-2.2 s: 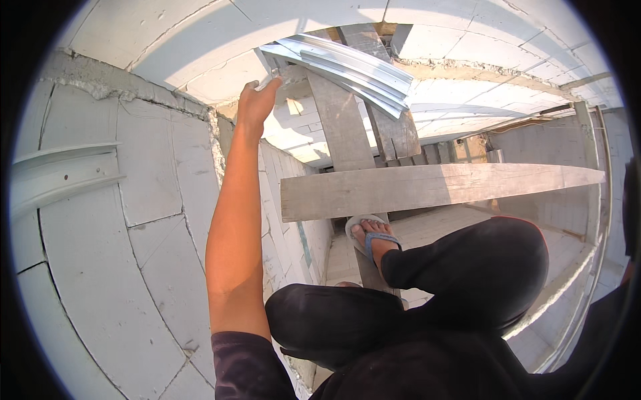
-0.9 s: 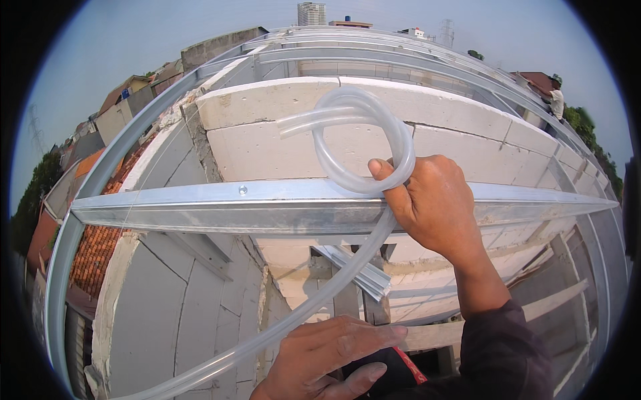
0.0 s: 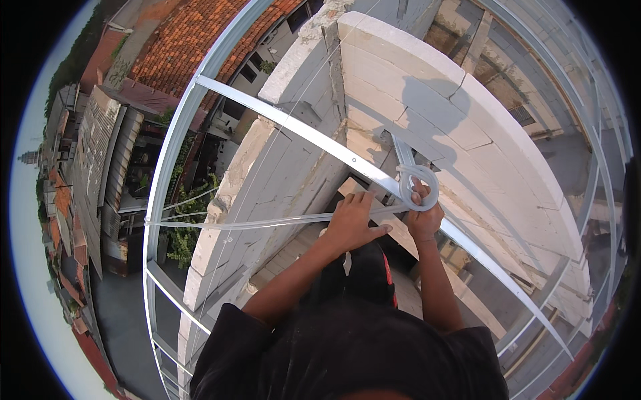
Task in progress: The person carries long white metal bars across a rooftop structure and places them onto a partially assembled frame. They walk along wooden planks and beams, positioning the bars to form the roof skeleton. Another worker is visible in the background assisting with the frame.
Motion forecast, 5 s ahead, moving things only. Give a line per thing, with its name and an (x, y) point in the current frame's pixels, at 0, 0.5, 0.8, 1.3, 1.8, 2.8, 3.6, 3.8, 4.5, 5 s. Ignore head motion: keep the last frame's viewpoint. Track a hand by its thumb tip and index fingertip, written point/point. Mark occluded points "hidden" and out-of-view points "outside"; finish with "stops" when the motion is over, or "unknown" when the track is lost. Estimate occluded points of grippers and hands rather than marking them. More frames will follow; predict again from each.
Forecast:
clear plastic hose with knotted end: (418, 200) (448, 201) (455, 200) (442, 190) (479, 218) (440, 197) (393, 177) (419, 179) (399, 162) (380, 157)
left hand: (387, 223)/(375, 190) (393, 227)/(384, 219) (270, 199)/(265, 192) (158, 45)/(161, 47) (332, 74)/(330, 54) (433, 203)/(430, 170) (386, 154)/(393, 149) (415, 174)/(423, 160) (410, 155)/(405, 150) (394, 156)/(387, 154)
right hand: (413, 193)/(414, 182) (444, 200)/(439, 192) (452, 198)/(443, 189) (431, 187)/(424, 174) (473, 217)/(470, 211) (439, 204)/(443, 196) (416, 201)/(427, 183) (417, 205)/(430, 184) (412, 205)/(421, 199) (408, 197)/(415, 205)

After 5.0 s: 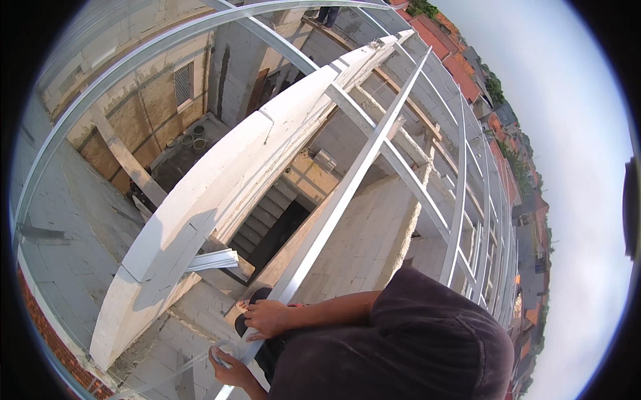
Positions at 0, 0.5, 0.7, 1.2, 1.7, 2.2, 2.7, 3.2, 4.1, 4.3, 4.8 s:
clear plastic hose with knotted end: (217, 357) (223, 351) (223, 349) (225, 348) (227, 350) (226, 345) (220, 355) (221, 360) (225, 357) stops
left hand: (215, 347)/(212, 345) (216, 347)/(215, 347) (217, 347)/(216, 346) (220, 346)/(219, 346) (225, 344)/(221, 345) (223, 342)/(219, 344) (210, 351)/(210, 354) (211, 358)/(216, 359) (220, 354)/(221, 357) stops
right hand: (251, 340)/(256, 323) (197, 283)/(191, 263) (144, 228)/(145, 206) (150, 227)/(160, 214) (153, 225)/(158, 216) (150, 216)/(159, 203) (149, 217)/(158, 201) (150, 217)/(159, 203) (153, 214)/(162, 208) (132, 251)/(132, 238) (143, 242)/(140, 233)

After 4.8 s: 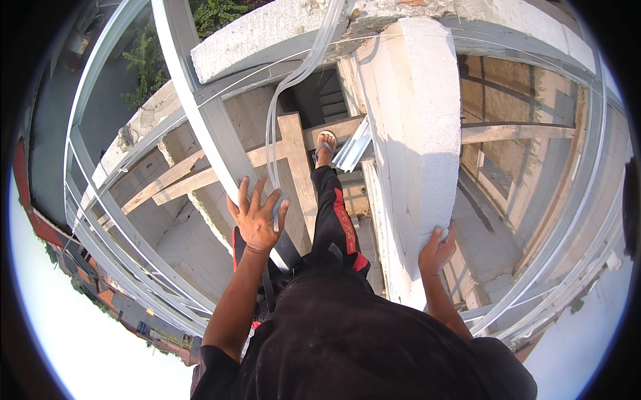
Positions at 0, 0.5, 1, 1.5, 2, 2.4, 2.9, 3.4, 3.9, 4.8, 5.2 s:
clear plastic hose with knotted end: (276, 208) (283, 207) (290, 211) (289, 208) (284, 206) (285, 206) (284, 206) (286, 213) (283, 214) (284, 206) (289, 208)
right hand: (436, 227)/(445, 219) (435, 197)/(459, 179) (437, 192)/(463, 176) (438, 191)/(466, 177) (434, 181)/(455, 170) (429, 179)/(455, 170) (426, 181)/(448, 174) (421, 193)/(448, 180) (413, 193)/(441, 179) (419, 184)/(445, 176) (428, 183)/(452, 174)

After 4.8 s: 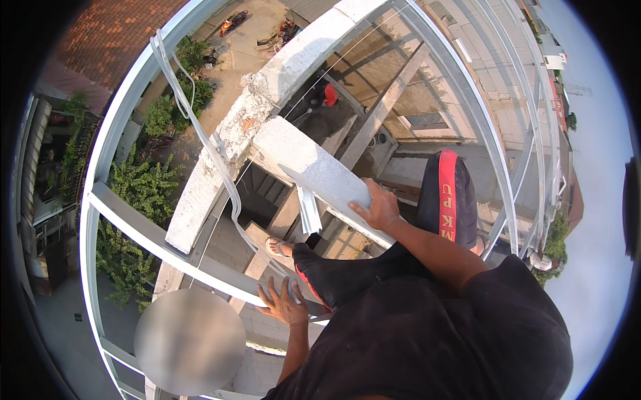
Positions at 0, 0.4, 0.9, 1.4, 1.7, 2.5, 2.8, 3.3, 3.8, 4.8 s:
clear plastic hose with knotted end: (292, 286) (296, 285) (290, 285) (286, 283) (287, 282) (281, 279) (289, 278) (290, 272) (294, 278) (284, 282)
left hand: (294, 284)/(288, 280) (296, 281)/(288, 277) (292, 279)/(282, 277) (286, 277)/(278, 278) (286, 274)/(280, 277) (286, 274)/(282, 277) (290, 274)/(283, 279) (288, 272)/(283, 276) (290, 273)/(281, 272) (281, 277)/(274, 278)
right hand: (351, 204)/(363, 183) (356, 199)/(365, 179) (356, 197)/(363, 178) (354, 194)/(361, 175) (357, 191)/(361, 168) (327, 185)/(317, 181) (330, 182)/(322, 176) (331, 179)/(324, 172) (332, 176)/(326, 167) (328, 179)/(322, 171)

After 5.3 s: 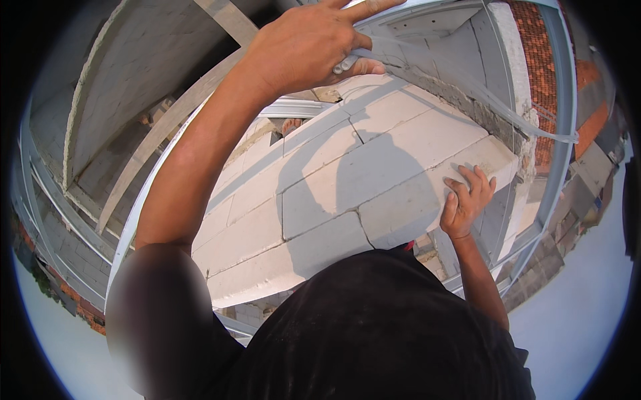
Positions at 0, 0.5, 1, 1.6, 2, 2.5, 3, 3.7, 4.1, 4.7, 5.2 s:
clear plastic hose with knotted end: (353, 62) (339, 56) (335, 51) (320, 44) (324, 45) (366, 75) (509, 373) (446, 340) (460, 323) (420, 307) (419, 302)
left hand: (348, 70)/(352, 48) (372, 66)/(348, 48) (361, 44)/(364, 21) (346, 37)/(340, 23) (348, 40)/(337, 24) (351, 32)/(341, 17) (514, 126)/(496, 39) (464, 346)/(455, 324) (475, 342)/(461, 335) (431, 321)/(423, 308) (429, 310)/(423, 297)
right hand: (449, 193)/(448, 184) (444, 190)/(446, 184) (442, 181)/(444, 177) (443, 187)/(444, 179) (467, 185)/(485, 169) (588, 158)/(584, 152) (512, 360)/(520, 354) (376, 378)/(372, 376) (343, 353)/(343, 354) (325, 351)/(327, 350) (333, 329)/(325, 325)

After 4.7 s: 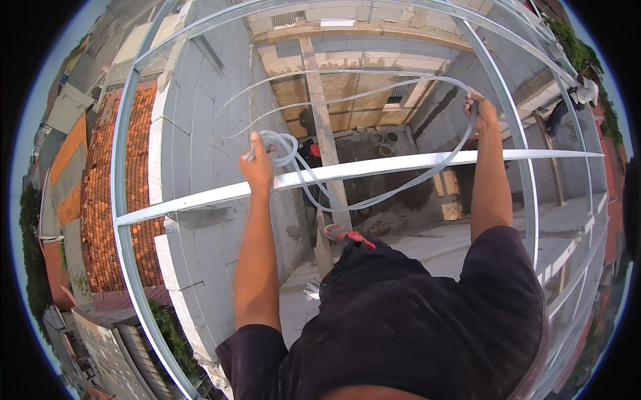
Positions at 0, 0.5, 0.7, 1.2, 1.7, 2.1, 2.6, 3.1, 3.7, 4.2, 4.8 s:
clear plastic hose with knotted end: (274, 149) (276, 159) (271, 153) (283, 162) (287, 163) (288, 165) (287, 169) (286, 173) (397, 150) (384, 180) (482, 147)
left hand: (252, 134)/(269, 148) (258, 142)/(269, 154) (254, 142)/(265, 156) (274, 144)/(274, 162) (277, 147)/(277, 166) (281, 149)/(278, 169) (280, 152)/(276, 174) (283, 153)/(277, 179) (406, 143)/(390, 148) (380, 173)/(380, 172) (376, 182)/(381, 169)
right hand: (473, 93)/(468, 86) (436, 132)/(442, 134) (440, 125)/(445, 131) (439, 127)/(447, 132) (442, 128)/(448, 137) (441, 126)/(446, 136) (443, 127)/(446, 136) (445, 132)/(448, 138) (418, 197)/(424, 194) (375, 180)/(379, 175) (486, 146)/(486, 145)

